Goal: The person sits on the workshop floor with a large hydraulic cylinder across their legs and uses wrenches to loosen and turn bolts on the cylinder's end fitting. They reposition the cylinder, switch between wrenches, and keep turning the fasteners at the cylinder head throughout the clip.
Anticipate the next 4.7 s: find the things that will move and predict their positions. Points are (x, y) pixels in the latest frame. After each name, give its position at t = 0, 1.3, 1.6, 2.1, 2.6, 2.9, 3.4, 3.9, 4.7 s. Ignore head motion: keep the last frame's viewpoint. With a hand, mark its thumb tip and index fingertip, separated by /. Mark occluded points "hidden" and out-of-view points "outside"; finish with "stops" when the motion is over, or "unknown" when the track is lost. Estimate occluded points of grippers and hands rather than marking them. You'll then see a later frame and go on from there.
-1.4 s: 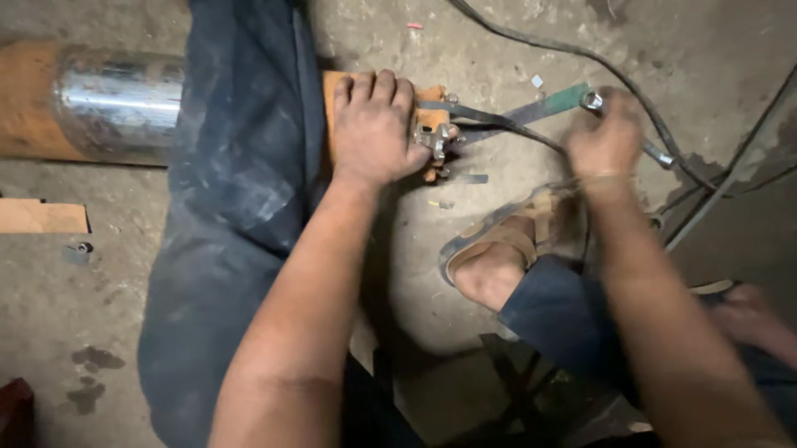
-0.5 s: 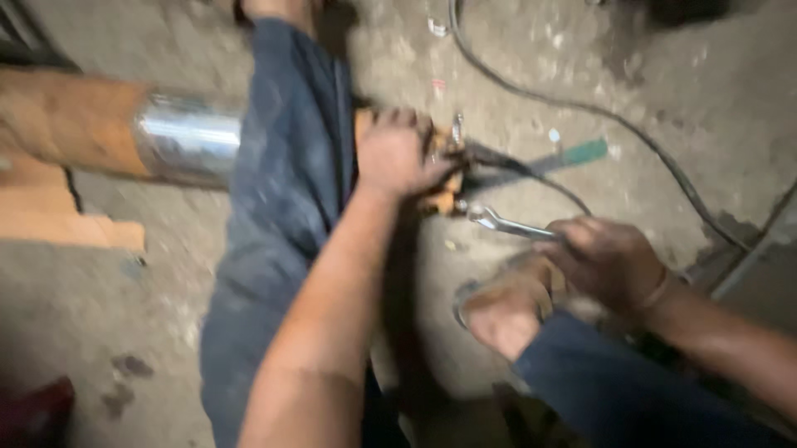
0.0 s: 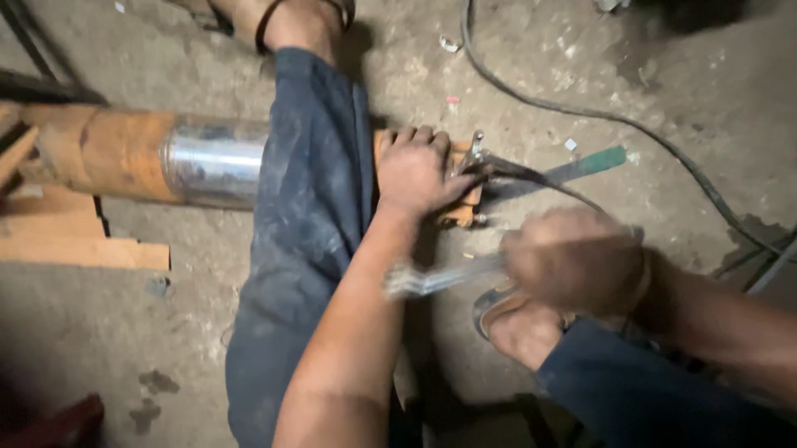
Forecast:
orange and chrome cylinder: (224, 162) (224, 162) (224, 162) (224, 162) (224, 162) (224, 162) (224, 162) (233, 200) (230, 215)
long silver ring wrench: (504, 261) (487, 371) (523, 176) (477, 346) (517, 187) (479, 317) (596, 210) (603, 221) (595, 211)
small open-end wrench: (473, 149) (465, 145) (465, 136) (466, 123) (467, 127) (454, 125) (451, 130) (421, 258) (488, 287)
left hand: (481, 171)/(439, 147) (472, 174)/(433, 144) (464, 171)/(419, 158) (478, 159)/(429, 149) (481, 161)/(431, 133) (465, 158)/(426, 149) (469, 164)/(430, 147) (436, 203)/(435, 167) (410, 249)/(421, 211)
right hand: (522, 274)/(537, 263) (475, 316)/(489, 298) (542, 215)/(571, 200) (483, 351)/(506, 321) (479, 240)/(492, 226) (468, 330)/(505, 294) (574, 218)/(590, 210) (417, 214)/(419, 221) (573, 200)/(594, 192)

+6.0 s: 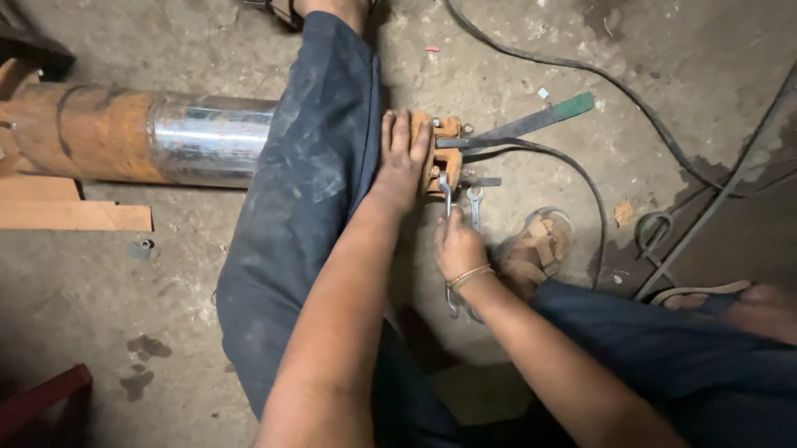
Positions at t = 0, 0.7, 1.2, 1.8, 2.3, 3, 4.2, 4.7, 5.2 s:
orange and chrome cylinder: (222, 141) (214, 154) (213, 161) (221, 112) (211, 122) (280, 164) (243, 118) (217, 115) (283, 89)
long silver ring wrench: (448, 243) (440, 260) (435, 264) (418, 291) (428, 273) (427, 254) (438, 229) (374, 260) (526, 90)
black power cable: (567, 159) (567, 159) (567, 159) (558, 212) (594, 241) (568, 228) hidden (528, 203) (586, 197)
left hand: (417, 168)/(426, 127) (410, 190)/(423, 152) (409, 181)/(428, 142) (387, 225)/(408, 174) (432, 214)/(411, 168) (95, 414)/(27, 399) outside unknown
right hand: (440, 223)/(451, 214) (422, 257)/(430, 258) (428, 275)/(432, 304) (399, 314)/(403, 312) (401, 264)/(402, 262) (402, 223)/(409, 186) (445, 215)/(441, 200) (392, 201)/(396, 182) (469, 124)/(470, 135)

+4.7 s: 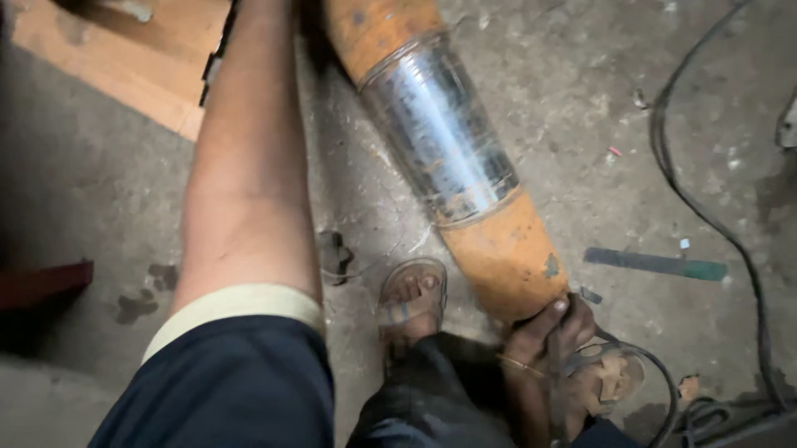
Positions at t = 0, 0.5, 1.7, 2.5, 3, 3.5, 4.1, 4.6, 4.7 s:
orange and chrome cylinder: (438, 131) (457, 114) (430, 185) (422, 215) (429, 220) (430, 221) (440, 229) (445, 216) (443, 220)
long silver ring wrench: (555, 380) (711, 257) (632, 339) (554, 446) (570, 418) (553, 349) (533, 340) (574, 374) (567, 377)
black power cable: (648, 356) (668, 360) (718, 311) (712, 335) stops
right hand: (553, 302)/(578, 291) (614, 243)/(602, 250) (619, 256)/(633, 239) (554, 410)/(566, 377) (566, 360)/(568, 343) (555, 315)/(555, 315) (523, 333)/(511, 337) (563, 391)/(553, 410) (565, 404)/(545, 393)

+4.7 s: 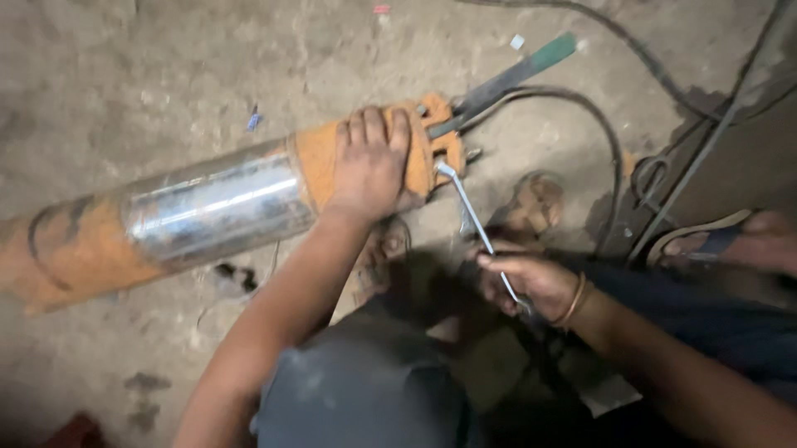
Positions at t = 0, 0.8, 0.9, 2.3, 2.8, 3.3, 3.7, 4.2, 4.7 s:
orange and chrome cylinder: (218, 207) (225, 218) (225, 213) (224, 209) (224, 215) (206, 244) stops
long silver ring wrench: (483, 236) (498, 265) (509, 272) (460, 232) (459, 219) (433, 174) (439, 180) (455, 229) (457, 226)
left hand: (411, 191)/(397, 109) (413, 208)/(399, 143) (413, 206)/(397, 132) (414, 202)/(392, 119) (407, 196)/(393, 114) (129, 319)/(73, 254) (304, 79)/(239, 27) (466, 188)/(467, 200) (458, 194)/(462, 204)
right hand: (490, 261)/(476, 262) (494, 315)/(485, 312) (504, 323)/(492, 322) (454, 260)/(460, 255) (454, 233)/(455, 244) (424, 192)/(428, 208) (428, 194)/(433, 217) (481, 208)/(450, 240) (482, 204)/(459, 245)

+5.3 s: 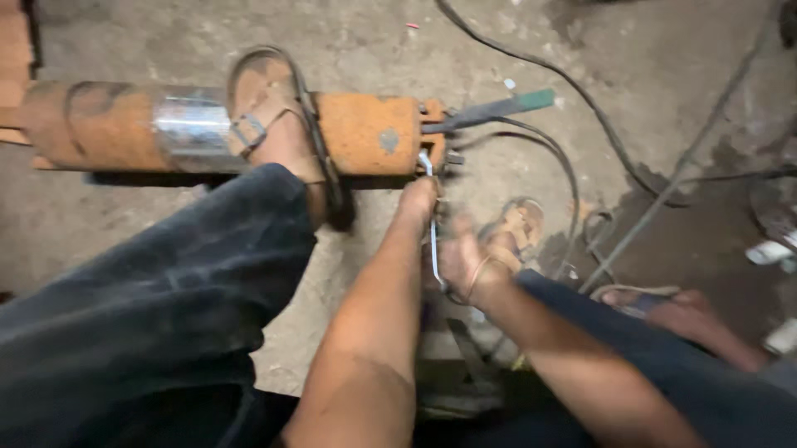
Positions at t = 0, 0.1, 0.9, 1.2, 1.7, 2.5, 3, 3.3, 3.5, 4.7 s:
long silver ring wrench: (433, 224) (433, 219) (435, 218) (442, 218) (442, 215) (451, 221) (439, 203) (428, 209) (428, 209) (420, 219)
dark metal block: (214, 203) (214, 203) (214, 203) (214, 203) (214, 203) (214, 203) (360, 272) (418, 261) (431, 269) (454, 260)
thin white wire scrap: hidden hidden hidden hidden hidden hidden (370, 276) (388, 300) (379, 305) hidden
left hand: (442, 182)/(443, 190) (444, 181)/(444, 189) (444, 177)/(446, 179) (432, 168)/(435, 179) (298, 271)/(292, 275) (282, 243)/(280, 243) (366, 264)/(368, 263) (395, 262)/(402, 263) (396, 267)/(406, 269) (433, 191)/(434, 199)
right hand: (480, 208)/(431, 247) (475, 209)/(422, 248) (483, 226)/(446, 256) (437, 208)/(423, 225) (427, 184)/(428, 206) (436, 196)/(433, 210) (421, 192)/(421, 198) (445, 224)/(437, 222) (432, 238)/(416, 235) (440, 229)/(439, 249)

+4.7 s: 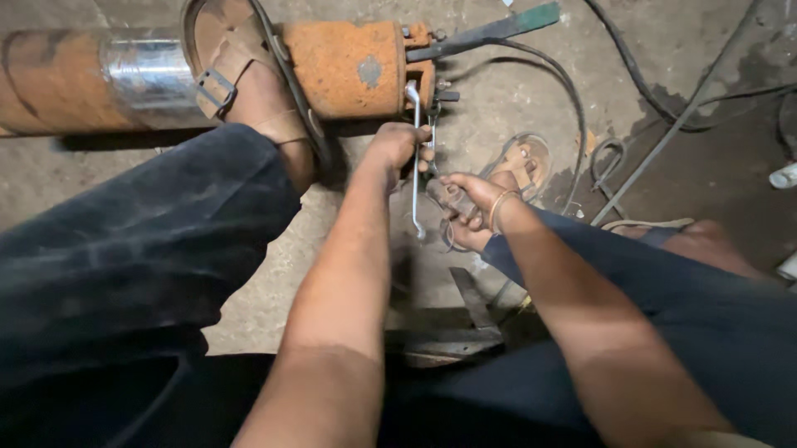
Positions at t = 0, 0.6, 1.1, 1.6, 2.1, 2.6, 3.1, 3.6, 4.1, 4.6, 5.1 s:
long silver ring wrench: (416, 162) (425, 160) (428, 159) (427, 160) (418, 78) (423, 154) (428, 157) (431, 159) (432, 164) (438, 150) (437, 153)
dark metal block: (452, 198) (459, 185) (463, 215) (454, 211) (458, 202) (464, 198) (459, 200) (457, 201) (465, 195) (468, 198) (473, 204)
left hand: (429, 129)/(430, 139) (437, 126)/(438, 137) (444, 114)/(443, 127) (439, 116)/(444, 129) (434, 37)/(438, 59) (427, 141)/(422, 136) (429, 142)/(426, 139) (432, 135)/(421, 123) (442, 123)/(438, 137) (443, 107)/(440, 111) (439, 110)/(439, 116)
right hand: (439, 171)/(439, 193) (450, 186)/(460, 193) (467, 180)/(469, 197) (457, 190)/(450, 207) (456, 182)/(466, 198) (453, 178)/(462, 198) (448, 182)/(463, 205) (444, 183)/(447, 200) (452, 177)/(459, 191) (464, 179)/(466, 197) (475, 178)/(476, 201)

